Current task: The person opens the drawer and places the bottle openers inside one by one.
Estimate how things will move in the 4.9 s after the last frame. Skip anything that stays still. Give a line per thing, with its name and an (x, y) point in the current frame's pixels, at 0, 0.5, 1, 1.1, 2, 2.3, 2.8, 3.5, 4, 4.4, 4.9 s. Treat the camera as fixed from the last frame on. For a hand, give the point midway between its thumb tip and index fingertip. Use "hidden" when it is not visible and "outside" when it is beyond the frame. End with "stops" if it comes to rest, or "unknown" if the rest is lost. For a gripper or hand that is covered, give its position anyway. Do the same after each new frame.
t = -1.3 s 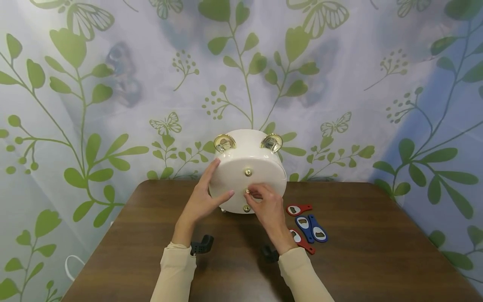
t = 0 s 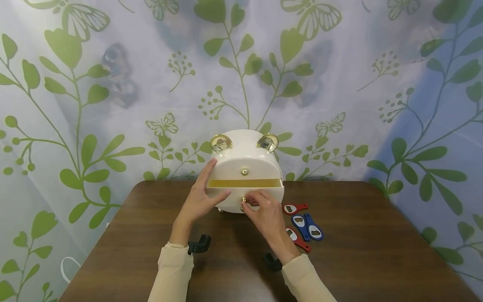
right hand: (246, 202) (246, 207) (248, 210) (248, 211) (254, 209) (268, 197) (290, 189) (307, 194) (311, 203) (311, 210) (312, 215)

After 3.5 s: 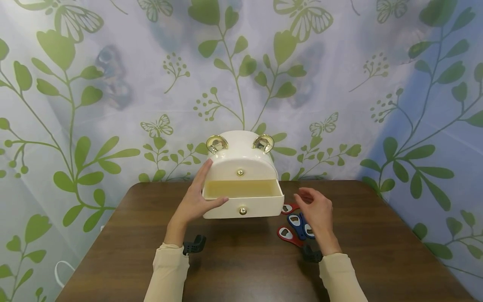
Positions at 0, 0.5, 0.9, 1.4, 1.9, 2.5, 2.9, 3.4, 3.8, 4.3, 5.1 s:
blue bottle opener: (308, 228) (308, 228) (308, 228) (306, 225) (306, 224) (307, 223) (307, 222) (307, 211) (307, 202) (306, 191) (290, 185)
right hand: (302, 193) (306, 202) (306, 209) (307, 213) (306, 216) (307, 218) (307, 218) (306, 208) (307, 193) (309, 180) (292, 177)

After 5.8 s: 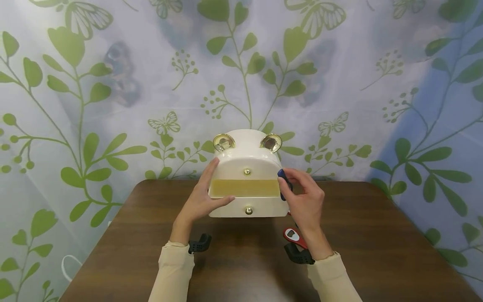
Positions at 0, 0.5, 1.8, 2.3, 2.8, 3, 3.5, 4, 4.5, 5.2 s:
right hand: (285, 175) (277, 173) (281, 177) (291, 179) (297, 182) (299, 185) (301, 190) (302, 195) (305, 202) (304, 212)

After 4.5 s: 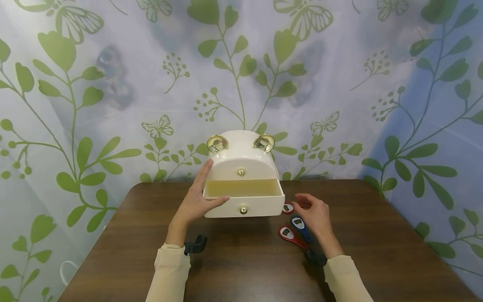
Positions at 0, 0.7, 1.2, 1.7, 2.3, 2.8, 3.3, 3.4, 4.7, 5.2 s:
blue bottle opener: (300, 227) (300, 227) (300, 226) (299, 224) (299, 225) (298, 224) (298, 213) (298, 212) (295, 186) (286, 181)
right hand: (298, 200) (298, 210) (298, 216) (297, 219) (299, 222) (298, 221) (298, 209) (298, 206) (297, 180) (289, 175)

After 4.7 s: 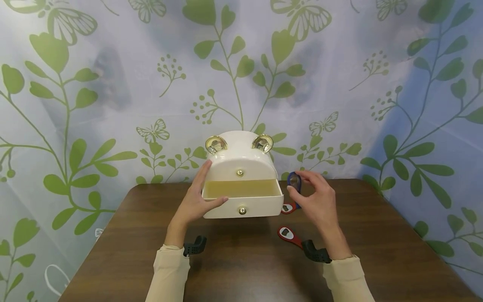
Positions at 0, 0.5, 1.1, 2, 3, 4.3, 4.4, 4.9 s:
blue bottle opener: (294, 187) (286, 182) (276, 179) (269, 177) (244, 195) stops
right hand: (296, 181) (288, 176) (278, 173) (272, 170) (263, 179) (264, 184) (262, 185) (253, 193)

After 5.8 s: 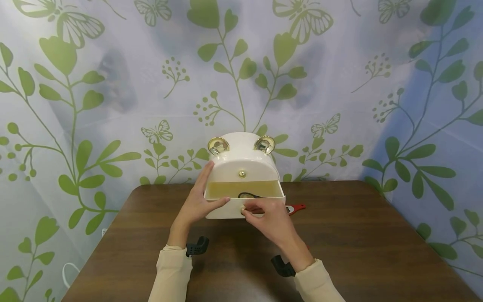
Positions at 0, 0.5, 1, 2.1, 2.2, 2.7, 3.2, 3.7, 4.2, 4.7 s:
right hand: (247, 211) (247, 214) (247, 214) (246, 209) (246, 208) (245, 202) (245, 198) (244, 195) (245, 203) (244, 211)

